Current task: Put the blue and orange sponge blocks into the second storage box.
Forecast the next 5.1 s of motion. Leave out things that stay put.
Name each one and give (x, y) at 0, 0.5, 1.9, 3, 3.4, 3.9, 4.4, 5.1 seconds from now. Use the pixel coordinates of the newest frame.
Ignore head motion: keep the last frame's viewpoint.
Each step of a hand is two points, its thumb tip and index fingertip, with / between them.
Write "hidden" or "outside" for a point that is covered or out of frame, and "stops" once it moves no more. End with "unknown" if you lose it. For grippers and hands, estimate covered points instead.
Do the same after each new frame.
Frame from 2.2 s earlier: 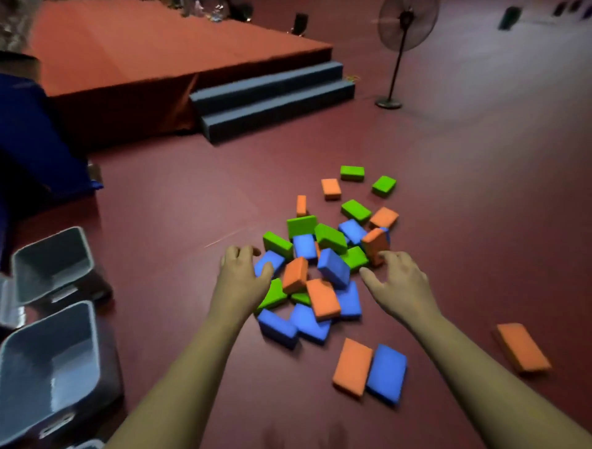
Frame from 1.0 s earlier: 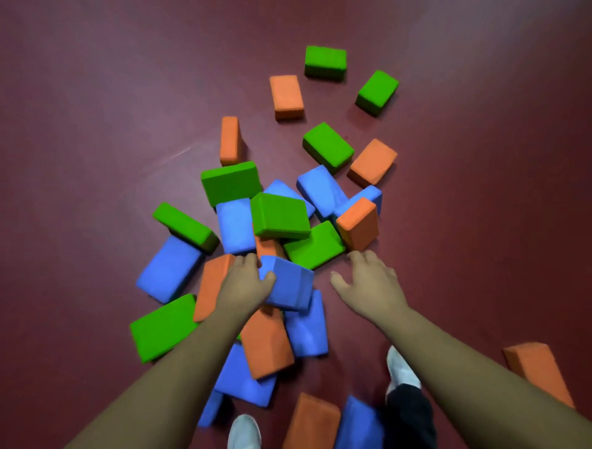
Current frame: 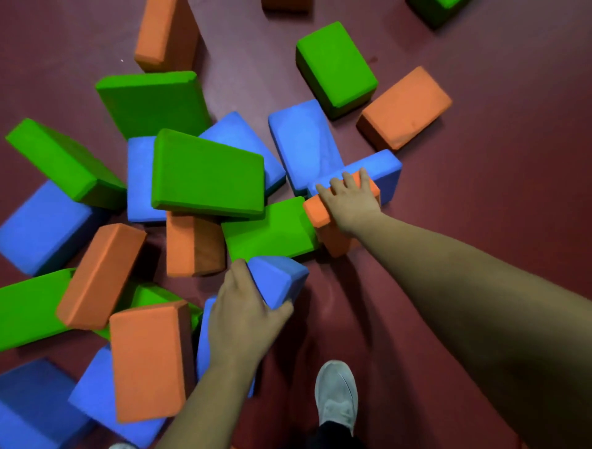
blue sponge block: (276, 282) (157, 277) hidden hidden hidden outside outside outside
orange sponge block: (339, 215) (344, 252) hidden hidden hidden outside outside outside
left hand: (289, 302)/(251, 276) (160, 305)/(52, 245) unknown
right hand: (338, 206)/(322, 179) (353, 313)/(428, 244) unknown

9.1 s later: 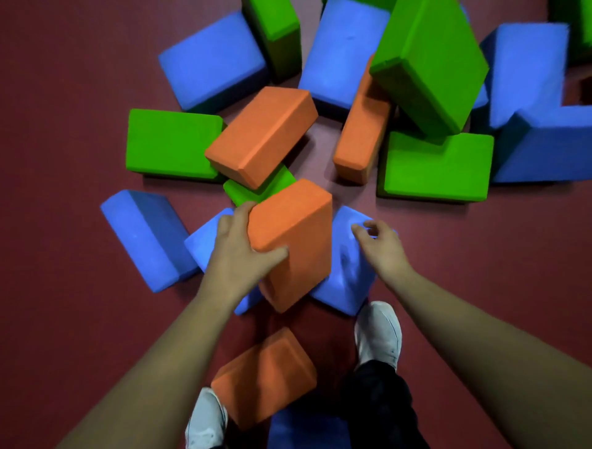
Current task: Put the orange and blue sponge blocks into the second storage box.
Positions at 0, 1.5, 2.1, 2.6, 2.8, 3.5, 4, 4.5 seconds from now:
orange sponge block: (291, 243) hidden hidden hidden hidden hidden outside outside
blue sponge block: (347, 261) hidden hidden hidden hidden hidden outside outside

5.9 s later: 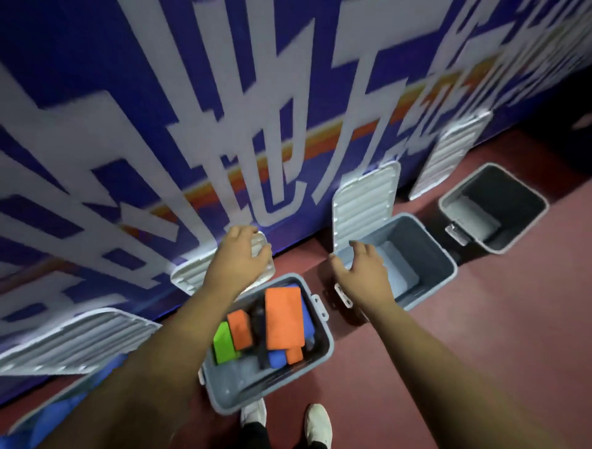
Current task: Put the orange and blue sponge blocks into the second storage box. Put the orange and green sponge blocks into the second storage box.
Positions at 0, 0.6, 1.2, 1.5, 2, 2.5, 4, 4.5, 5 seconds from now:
left hand: (266, 245)/(258, 233) (198, 215)/(192, 171) unknown
right hand: (333, 255)/(350, 246) (418, 310)/(458, 273) unknown

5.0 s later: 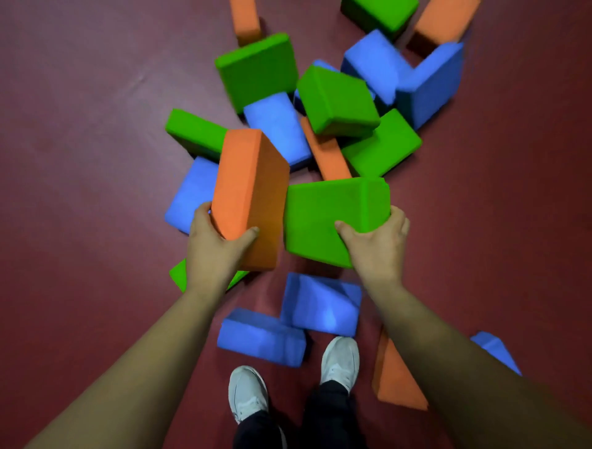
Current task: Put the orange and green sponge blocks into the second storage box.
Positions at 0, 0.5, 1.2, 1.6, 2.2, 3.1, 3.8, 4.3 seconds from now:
orange sponge block: (250, 196) hidden hidden hidden hidden outside outside outside
green sponge block: (335, 220) hidden hidden hidden hidden outside outside outside

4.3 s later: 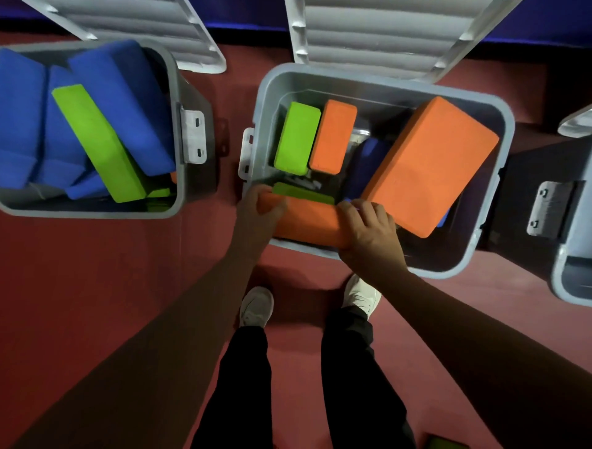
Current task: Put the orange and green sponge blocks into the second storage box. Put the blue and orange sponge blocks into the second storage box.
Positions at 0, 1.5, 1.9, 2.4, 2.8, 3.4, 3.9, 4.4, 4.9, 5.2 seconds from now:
orange sponge block: (305, 220) (307, 248) (307, 248) (307, 248) hidden hidden hidden hidden hidden hidden

